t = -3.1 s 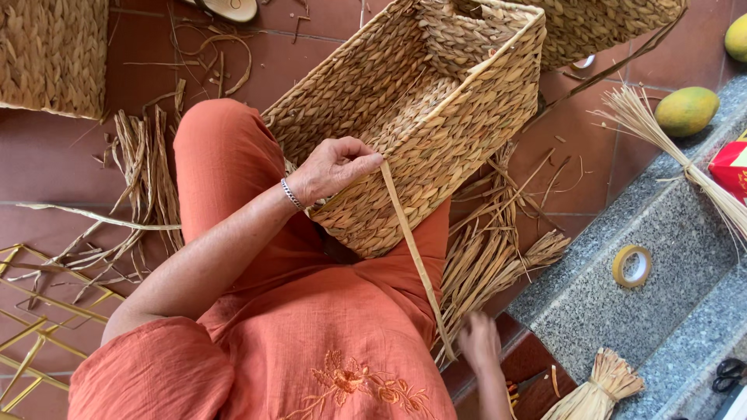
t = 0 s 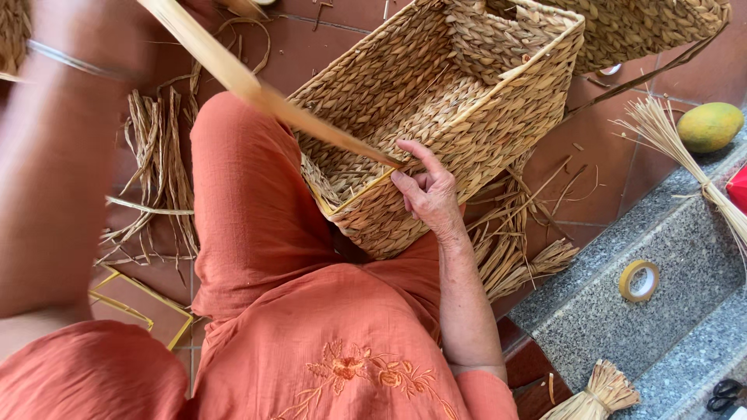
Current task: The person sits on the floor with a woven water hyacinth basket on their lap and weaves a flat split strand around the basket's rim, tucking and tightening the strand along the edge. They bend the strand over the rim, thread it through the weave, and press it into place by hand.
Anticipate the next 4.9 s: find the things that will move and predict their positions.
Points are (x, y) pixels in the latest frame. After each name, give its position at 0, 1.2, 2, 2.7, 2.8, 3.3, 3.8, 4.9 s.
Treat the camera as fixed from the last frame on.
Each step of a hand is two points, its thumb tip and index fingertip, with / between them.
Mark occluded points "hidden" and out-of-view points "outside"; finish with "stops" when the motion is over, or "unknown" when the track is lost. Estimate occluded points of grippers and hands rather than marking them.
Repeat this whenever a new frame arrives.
rectangular woven basket: (434, 123) (454, 118) (457, 104) (459, 106) (456, 102) (457, 83) (454, 64) (469, 6)
flat split hyacinth strand: (239, 79) (242, 83) (244, 90) (423, 204) (431, 238) (446, 234) (430, 216) (387, 85)
left hand: outside (410, 163)/(408, 156) (414, 136)/(411, 138) (415, 150)/(421, 146) (409, 150)/(417, 142) (415, 139)/(414, 126) (408, 118)/(413, 107) (384, 10)/(394, 24)
right hand: (393, 176)/(401, 142) (415, 178)/(425, 135) (424, 158)/(426, 164) (471, 330)/(476, 333) (470, 350)/(477, 353) (479, 267)/(482, 261) (401, 179)/(412, 194) (420, 65)/(419, 59)

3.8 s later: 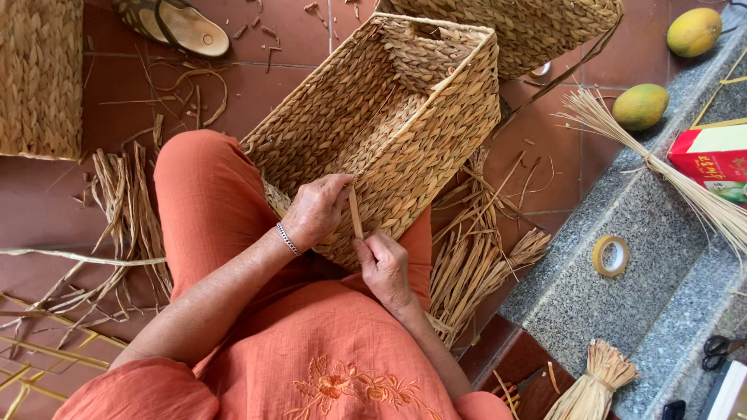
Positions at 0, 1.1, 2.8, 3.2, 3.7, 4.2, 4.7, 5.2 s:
rectangular woven basket: (376, 138) (374, 95) (386, 88) (387, 92) (387, 91) (386, 86) (385, 80) (383, 70)
flat split hyacinth strand: (385, 271) (320, 170) hidden (220, 143) (204, 123) (169, 81) (164, 126) (154, 107)
left hand: (347, 189)/(349, 179) (303, 112)/(315, 119) unknown
right hand: (353, 242)/(366, 252) (344, 149)/(343, 142) (363, 152)/(364, 117) (359, 158)/(374, 119) (358, 154)/(372, 117) (356, 151)/(371, 112) (355, 144)/(372, 128) (360, 143)/(362, 146)

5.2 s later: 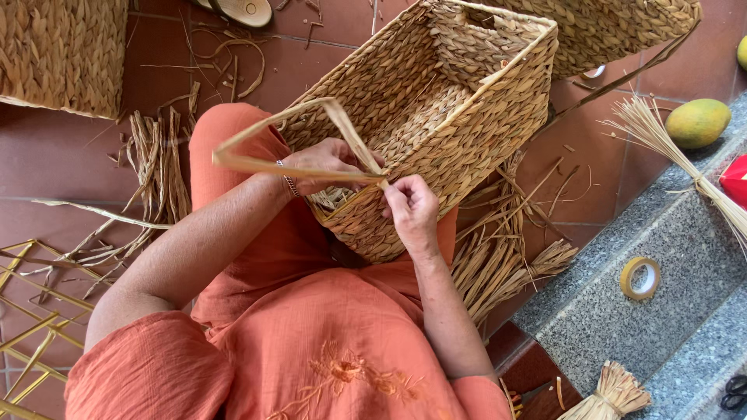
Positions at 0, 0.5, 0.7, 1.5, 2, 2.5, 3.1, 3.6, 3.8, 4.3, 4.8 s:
rectangular woven basket: (418, 125) (420, 125) (417, 123) (420, 120) (413, 120) (419, 79) (430, 19) (430, 9) (427, 14) (428, 30) (426, 35)
flat split hyacinth strand: (217, 154) (398, 217) (414, 264) (408, 253) (393, 262) (407, 216) (442, 197) (369, 192) (386, 155) (241, 34) (227, 42)
left hand: (368, 177)/(380, 163) (373, 181)/(382, 165) (369, 181)/(379, 168) (370, 181)/(368, 167) (369, 176)/(370, 162) (371, 135)/(376, 122) (394, 107)/(391, 95) (407, 98)/(394, 97) (388, 74)/(392, 107) (203, 7)/(214, 9) outside
right hand: (390, 189)/(392, 191) (455, 325)/(458, 327) (465, 373)/(473, 374) (389, 218)/(394, 225) (397, 230)/(401, 236) (459, 144)/(468, 138) (439, 136)/(434, 142) (384, 152)/(388, 161) (418, 90)/(416, 71) (406, 92)/(405, 76) (408, 114)/(412, 71)

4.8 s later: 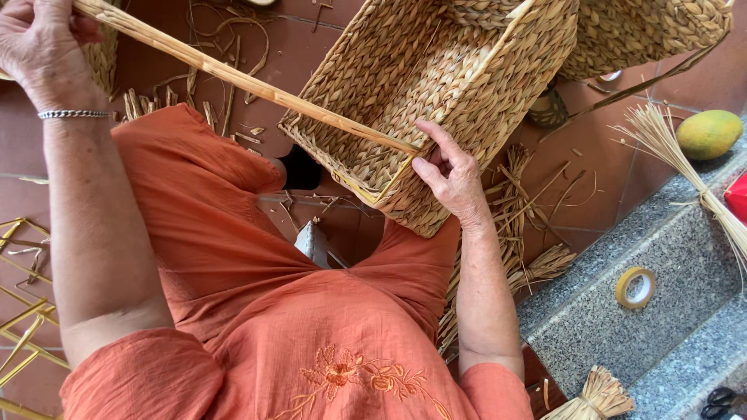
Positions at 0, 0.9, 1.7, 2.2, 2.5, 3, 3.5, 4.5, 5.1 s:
rectangular woven basket: (438, 91) (434, 87) (433, 88) (433, 86) (433, 85) (430, 79) (430, 78) (429, 79) (418, 65)
flat split hyacinth strand: (239, 79) (308, 134) (287, 128) (296, 169) (278, 147) (385, 110) (439, 246) (431, 250) (396, 202)
left hand: outside (359, 121)/(363, 125) (406, 149)/(403, 148) (400, 149)/(402, 143) (398, 142)/(399, 147) (404, 145)/(405, 146) (403, 152)/(403, 145) (399, 161)/(392, 154) (404, 144)/(397, 137)
right hand: (415, 164)/(421, 123) (418, 161)/(457, 121) (413, 161)/(419, 156) (410, 168)/(416, 158) (412, 164)/(416, 165) (456, 241)/(458, 243) (474, 337)/(479, 337) (411, 211)/(411, 226) (422, 174)/(395, 187)

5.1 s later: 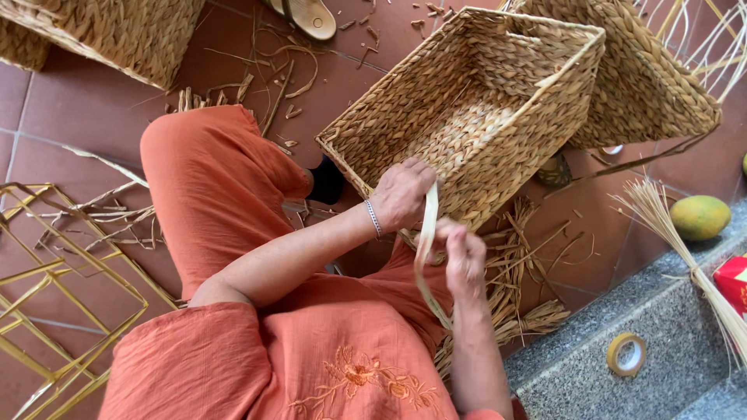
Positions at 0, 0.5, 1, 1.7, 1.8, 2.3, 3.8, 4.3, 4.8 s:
rectangular woven basket: (467, 123) (476, 127) (466, 125) (460, 131) stops
flat split hyacinth strand: (423, 251) (371, 116) (334, 103) (300, 96) (297, 91) (358, 129) (365, 148) (375, 151) (422, 226)
left hand: (437, 194)/(432, 187) (359, 111)/(372, 118) (270, 14)/(259, 13) (205, 12)/outside (215, 9)/(215, 5) (399, 174)/(399, 170) (410, 191)/(413, 186) (413, 187)/(417, 187) (414, 197)/(418, 187)
right hand: (459, 228)/(426, 236) (433, 188)/(436, 180) (427, 195)/(441, 168) (427, 202)/(468, 169) (427, 203)/(469, 170) (424, 203)/(469, 172) (421, 205)/(425, 207) (436, 214)/(437, 214) (476, 332)/(479, 335)

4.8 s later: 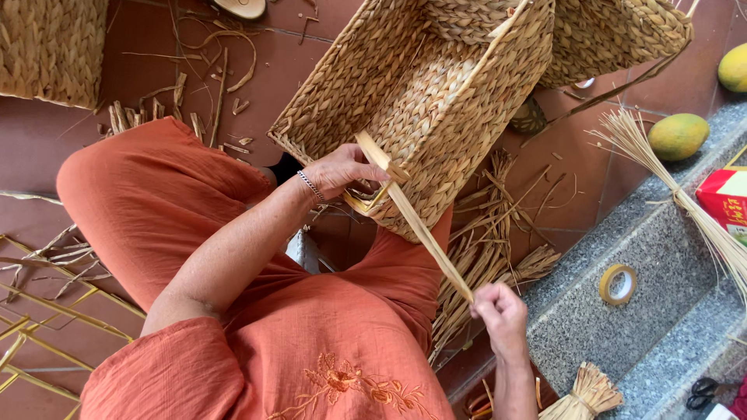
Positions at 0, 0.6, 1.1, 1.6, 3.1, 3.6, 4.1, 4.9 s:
flat split hyacinth strand: (403, 204) (427, 254) (426, 255) (416, 265) (264, 76) (271, 85) (254, 87) (324, 98)
left hand: (387, 176)/(390, 164) (387, 174)/(390, 166) (380, 191)/(383, 168) (381, 194)/(377, 191) (229, 36)/(227, 34) outside (158, 2)/(158, 2) (362, 155)/(367, 154)
right hand: (476, 300)/(479, 304) (469, 303)/(473, 295) (401, 218)/(410, 228) (402, 233)/(404, 254) (389, 182)/(390, 153) (390, 187)/(399, 164) (404, 200)/(392, 186) (387, 188)/(395, 187)

